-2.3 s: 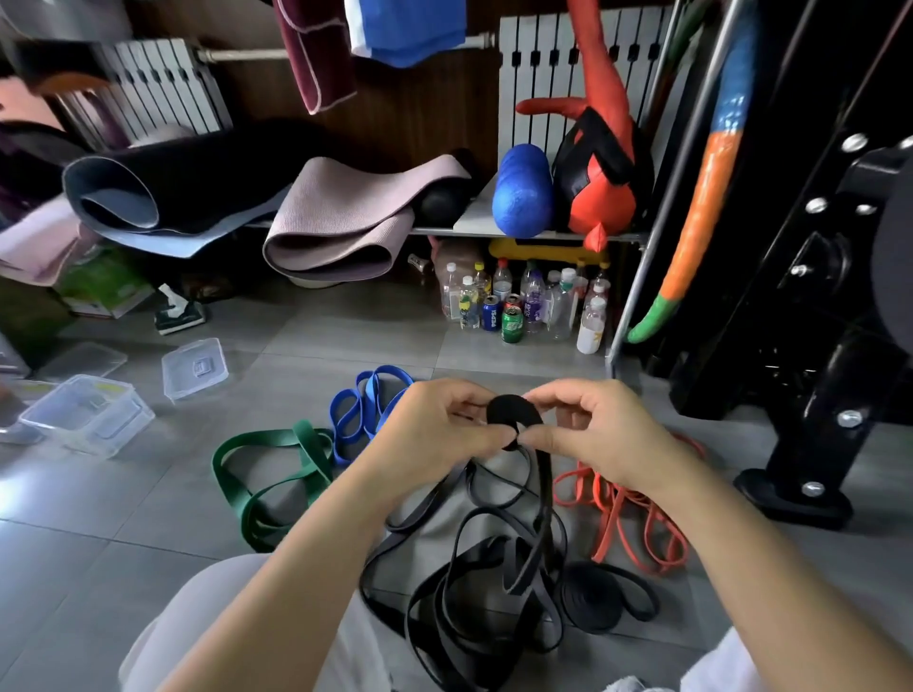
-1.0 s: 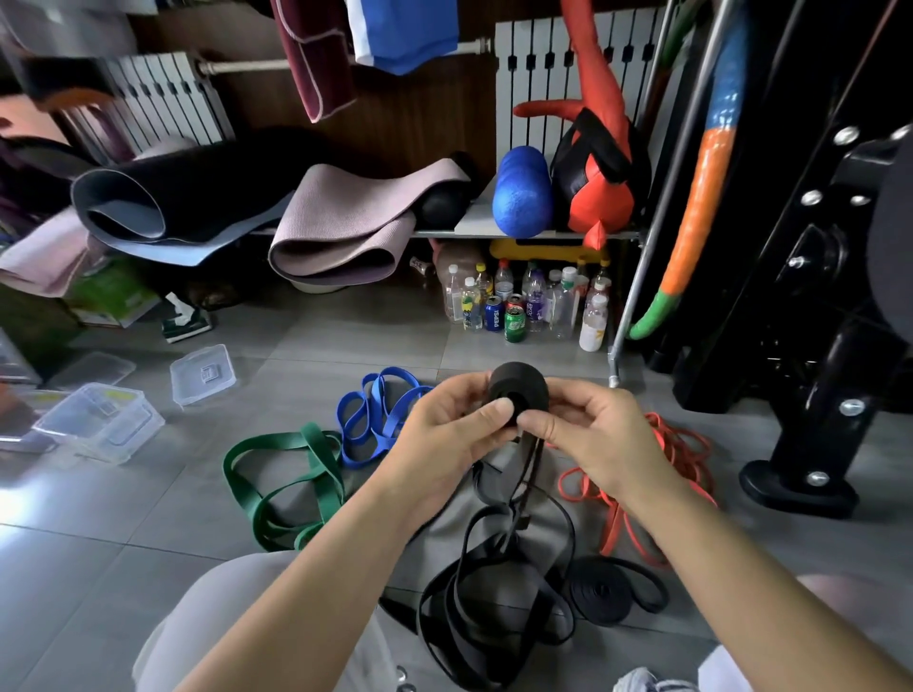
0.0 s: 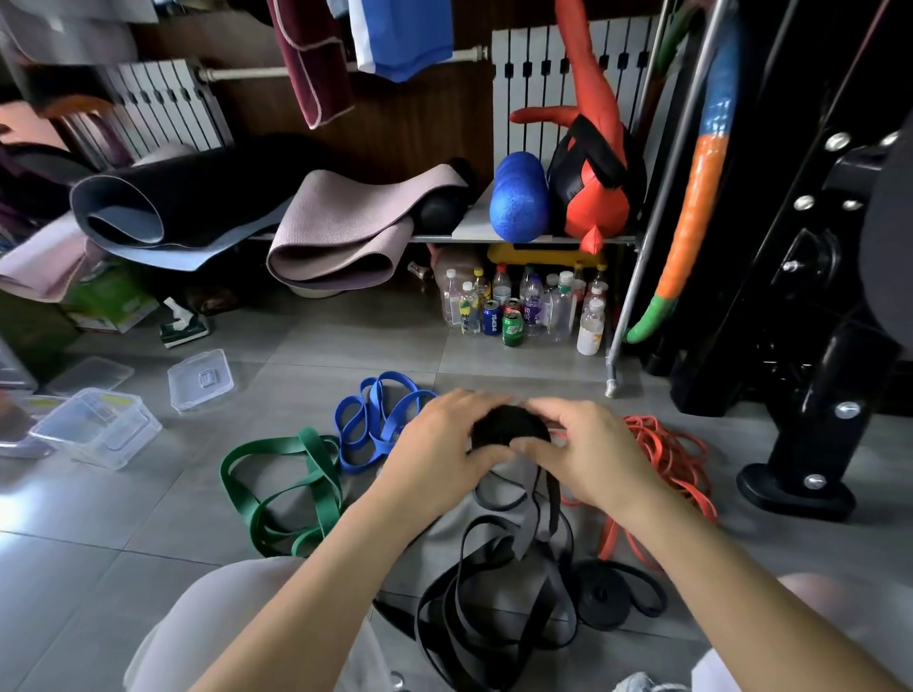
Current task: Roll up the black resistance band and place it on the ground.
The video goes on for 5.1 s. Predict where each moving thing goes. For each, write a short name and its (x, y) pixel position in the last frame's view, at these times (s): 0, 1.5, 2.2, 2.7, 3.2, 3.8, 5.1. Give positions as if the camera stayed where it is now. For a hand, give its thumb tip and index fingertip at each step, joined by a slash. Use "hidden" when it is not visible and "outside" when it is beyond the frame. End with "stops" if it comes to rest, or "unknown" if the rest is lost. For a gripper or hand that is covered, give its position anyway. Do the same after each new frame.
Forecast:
black resistance band: (509, 428) (492, 390) (512, 415) (513, 407) (499, 385) (503, 400) (504, 401)
left hand: (508, 438)/(514, 386) (473, 393)/(477, 364) (493, 418)/(499, 387) (499, 422)/(494, 374) (474, 395)/(479, 358) (485, 408)/(493, 372) (482, 405)/(490, 362)
right hand: (512, 437)/(500, 405) (506, 422)/(511, 386) (511, 429)/(508, 394) (519, 425)/(511, 392) (513, 419)/(519, 383) (513, 423)/(515, 390) (522, 423)/(521, 396)

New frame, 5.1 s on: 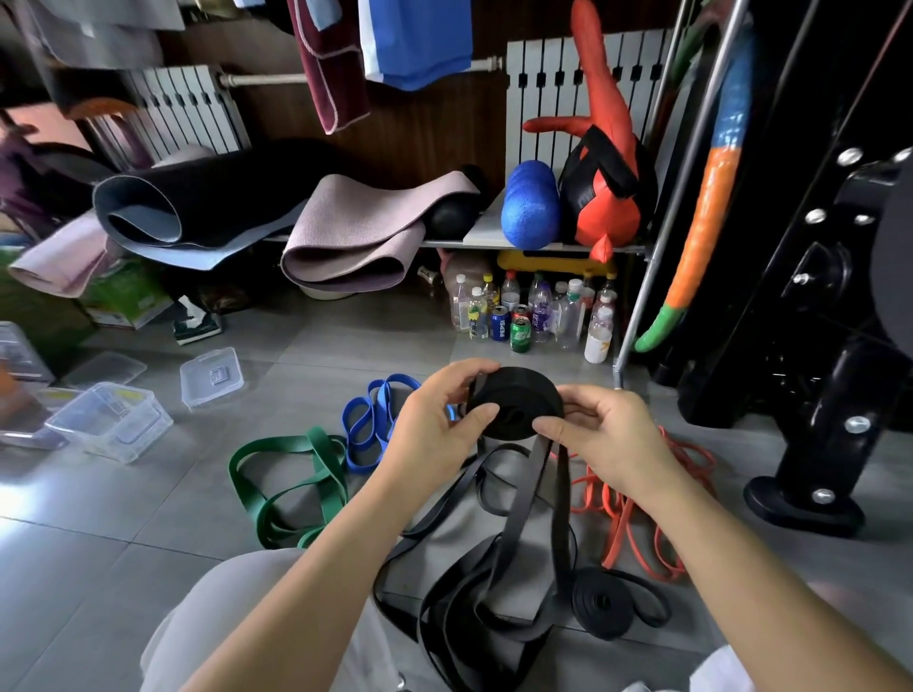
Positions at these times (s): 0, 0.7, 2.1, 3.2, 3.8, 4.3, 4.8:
black resistance band: (515, 402) (508, 420) (508, 421) (503, 398) (500, 401) (519, 445) (501, 414)
left hand: (493, 405)/(503, 364) (492, 422)/(508, 377) (487, 419)/(517, 373) (489, 406)/(483, 362) (484, 404)/(486, 352) (501, 445)/(528, 396) (494, 422)/(486, 369)
right hand: (531, 424)/(531, 397) (515, 429)/(512, 410) (519, 428)/(519, 398) (523, 415)/(524, 379) (519, 425)/(523, 391) (509, 449)/(509, 414) (525, 428)/(528, 404)

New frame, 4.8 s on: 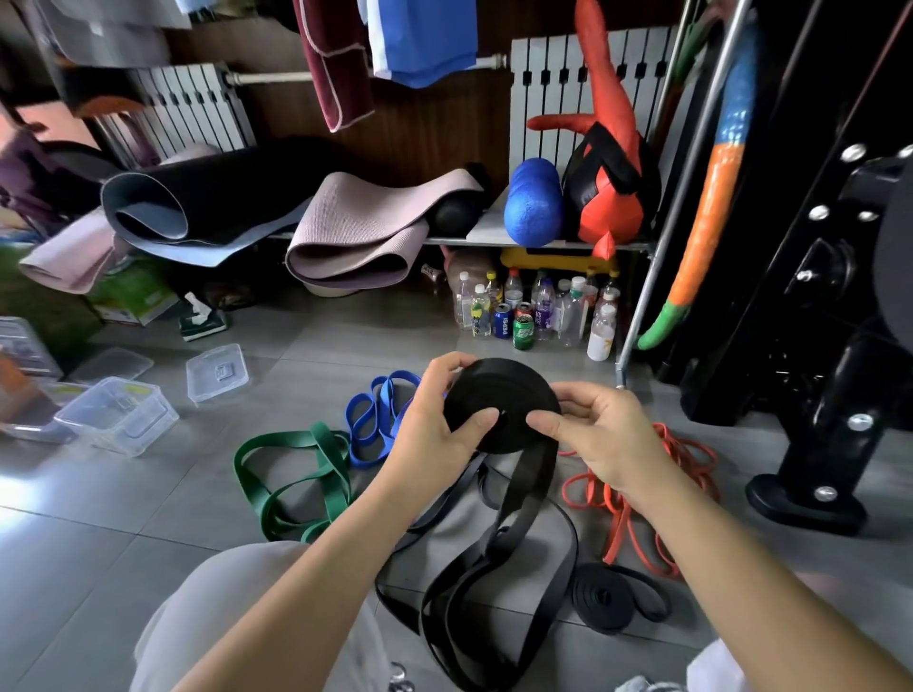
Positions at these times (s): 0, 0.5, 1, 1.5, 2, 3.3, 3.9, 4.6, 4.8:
black resistance band: (501, 405) (510, 432) (511, 438) (472, 410) (428, 392) (499, 425) (502, 422) (501, 427) (505, 429)
left hand: (494, 413)/(486, 361) (495, 431)/(507, 379) (489, 446)/(497, 389) (447, 405)/(468, 354) (405, 387)/(420, 339) (479, 423)/(501, 374) (490, 424)/(492, 364) (478, 411)/(489, 383) (486, 420)/(489, 392)
right hand: (525, 420)/(527, 395) (516, 433)/(514, 394) (518, 447)/(514, 408) (535, 446)/(533, 434) (591, 413)/(584, 408) (512, 439)/(509, 410) (523, 432)/(529, 398) (525, 442)/(526, 409) (526, 437)/(527, 401)

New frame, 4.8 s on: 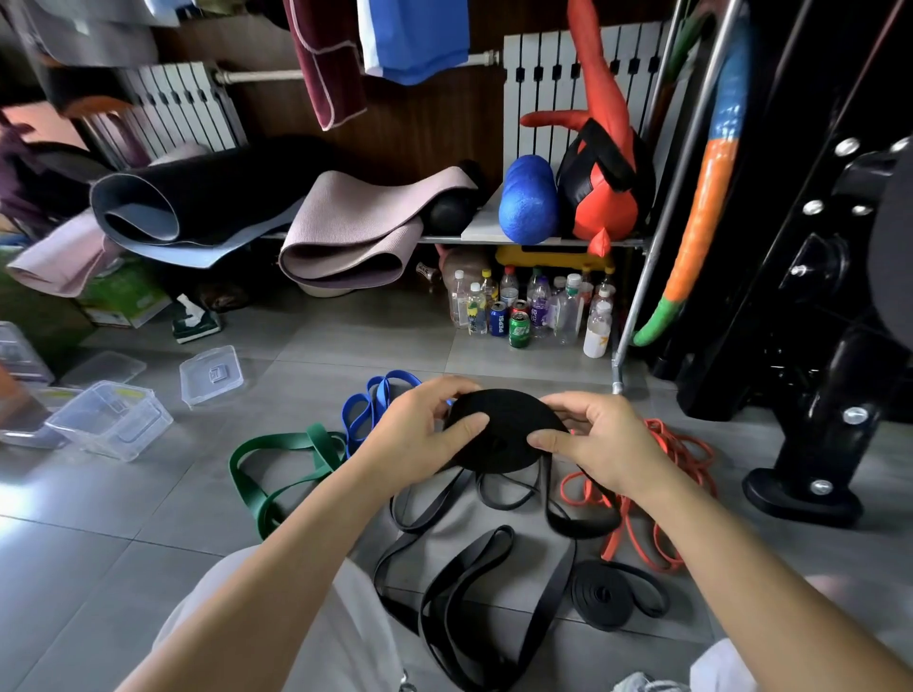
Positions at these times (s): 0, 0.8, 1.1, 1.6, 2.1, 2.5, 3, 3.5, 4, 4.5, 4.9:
black resistance band: (502, 429) (499, 395) (508, 422) (510, 408) (519, 439) (514, 411) (521, 397) (668, 407) (693, 527) (709, 583) (679, 582)
left hand: (483, 421)/(486, 392) (466, 391)/(471, 369) (484, 427)/(477, 348) (476, 403)/(497, 355) (492, 437)/(504, 378) (480, 411)/(498, 367) (482, 395)/(482, 355) (628, 405)/(623, 379) (654, 533)/(652, 530) (637, 626)/(644, 621) (627, 637)/(633, 635)
right hand: (523, 437)/(524, 401) (539, 412)/(539, 389) (534, 424)/(534, 403) (541, 423)/(542, 391) (531, 440)/(528, 413) (547, 418)/(558, 387) (567, 401)/(569, 354) (660, 409)/(700, 392) (687, 555)/(720, 566) (712, 615)/(744, 636) (682, 617)/(713, 629)

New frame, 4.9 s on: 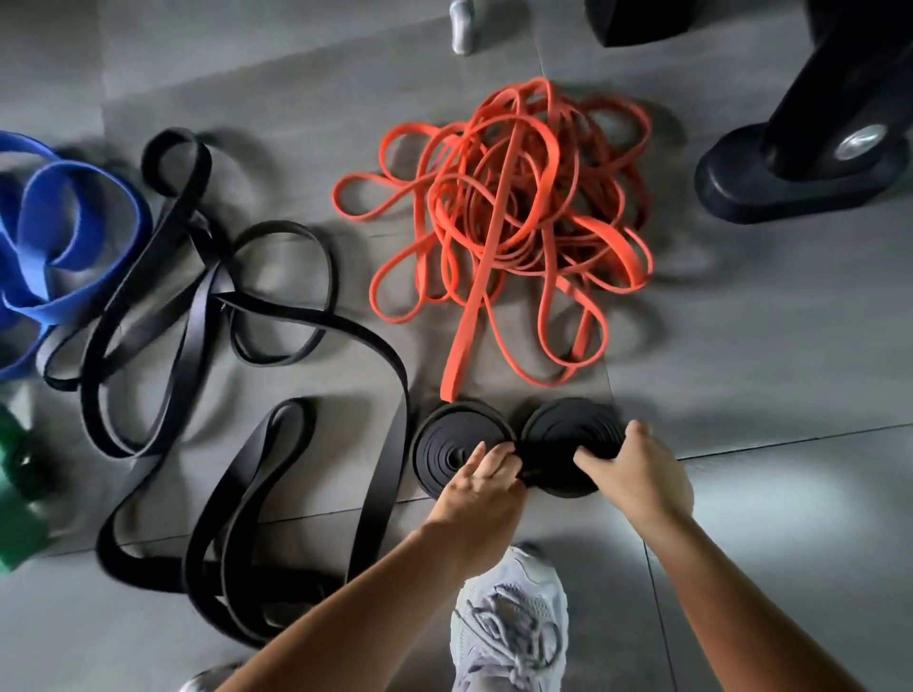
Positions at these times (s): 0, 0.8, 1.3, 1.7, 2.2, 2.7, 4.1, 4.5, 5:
black resistance band: (572, 445) (554, 455) (554, 455) (554, 455) (554, 455) (578, 455) (581, 449) stops
left hand: (500, 508)/(510, 492) (443, 499)/(423, 487) (447, 471)/(437, 480) (448, 471)/(434, 480) (473, 489)/(433, 486) (556, 520)/(564, 473) (495, 513)/(508, 500) (503, 531)/(507, 516) (536, 499)/(507, 504)
right hand: (582, 446)/(627, 446) (505, 463)/(513, 451) (527, 520)/(528, 505) (534, 557)/(525, 530) (581, 448)/(571, 433) (649, 489)/(649, 481) (588, 448)/(623, 424) (566, 448)/(565, 468) (590, 474)/(633, 443)

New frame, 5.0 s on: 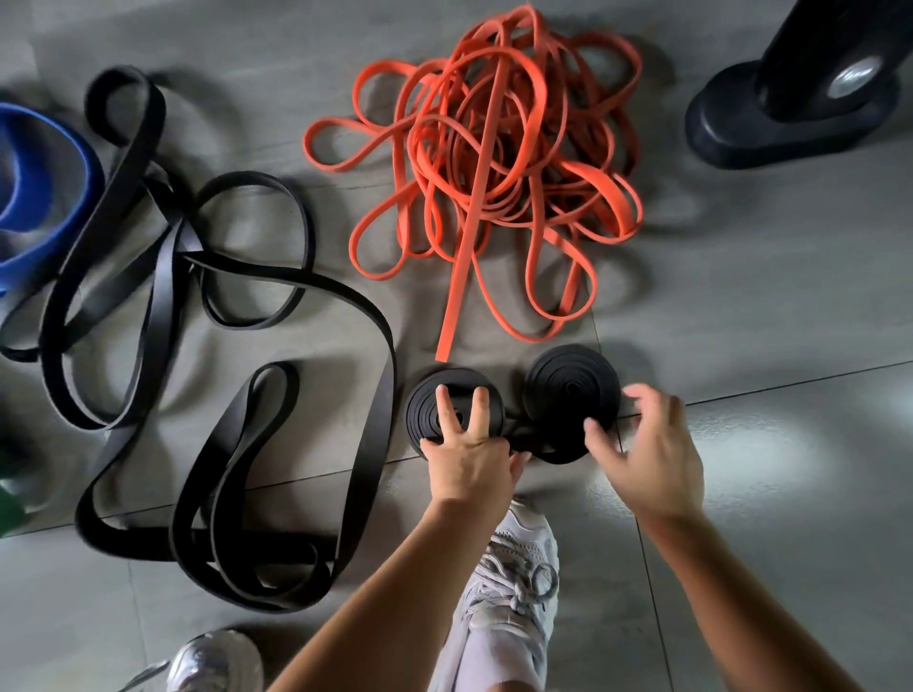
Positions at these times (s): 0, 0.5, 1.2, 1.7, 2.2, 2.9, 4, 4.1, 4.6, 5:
black resistance band: (572, 398) (568, 394) (592, 395) (562, 426) (554, 430) hidden hidden hidden hidden hidden
black resistance band: (228, 371) (228, 371) (228, 371) (228, 371) (228, 371) (244, 403) hidden hidden hidden hidden
left hand: (526, 452)/(496, 459) (519, 454)/(492, 468) (511, 465)/(496, 468) (512, 467)/(498, 457) (502, 452)/(515, 388) (372, 526)/(356, 513) unknown
right hand: (578, 425)/(620, 394) (588, 465)/(582, 404) (540, 418)/(605, 399) (510, 461)/(568, 429) (520, 471)/(580, 400) (417, 478)/(378, 450) unknown

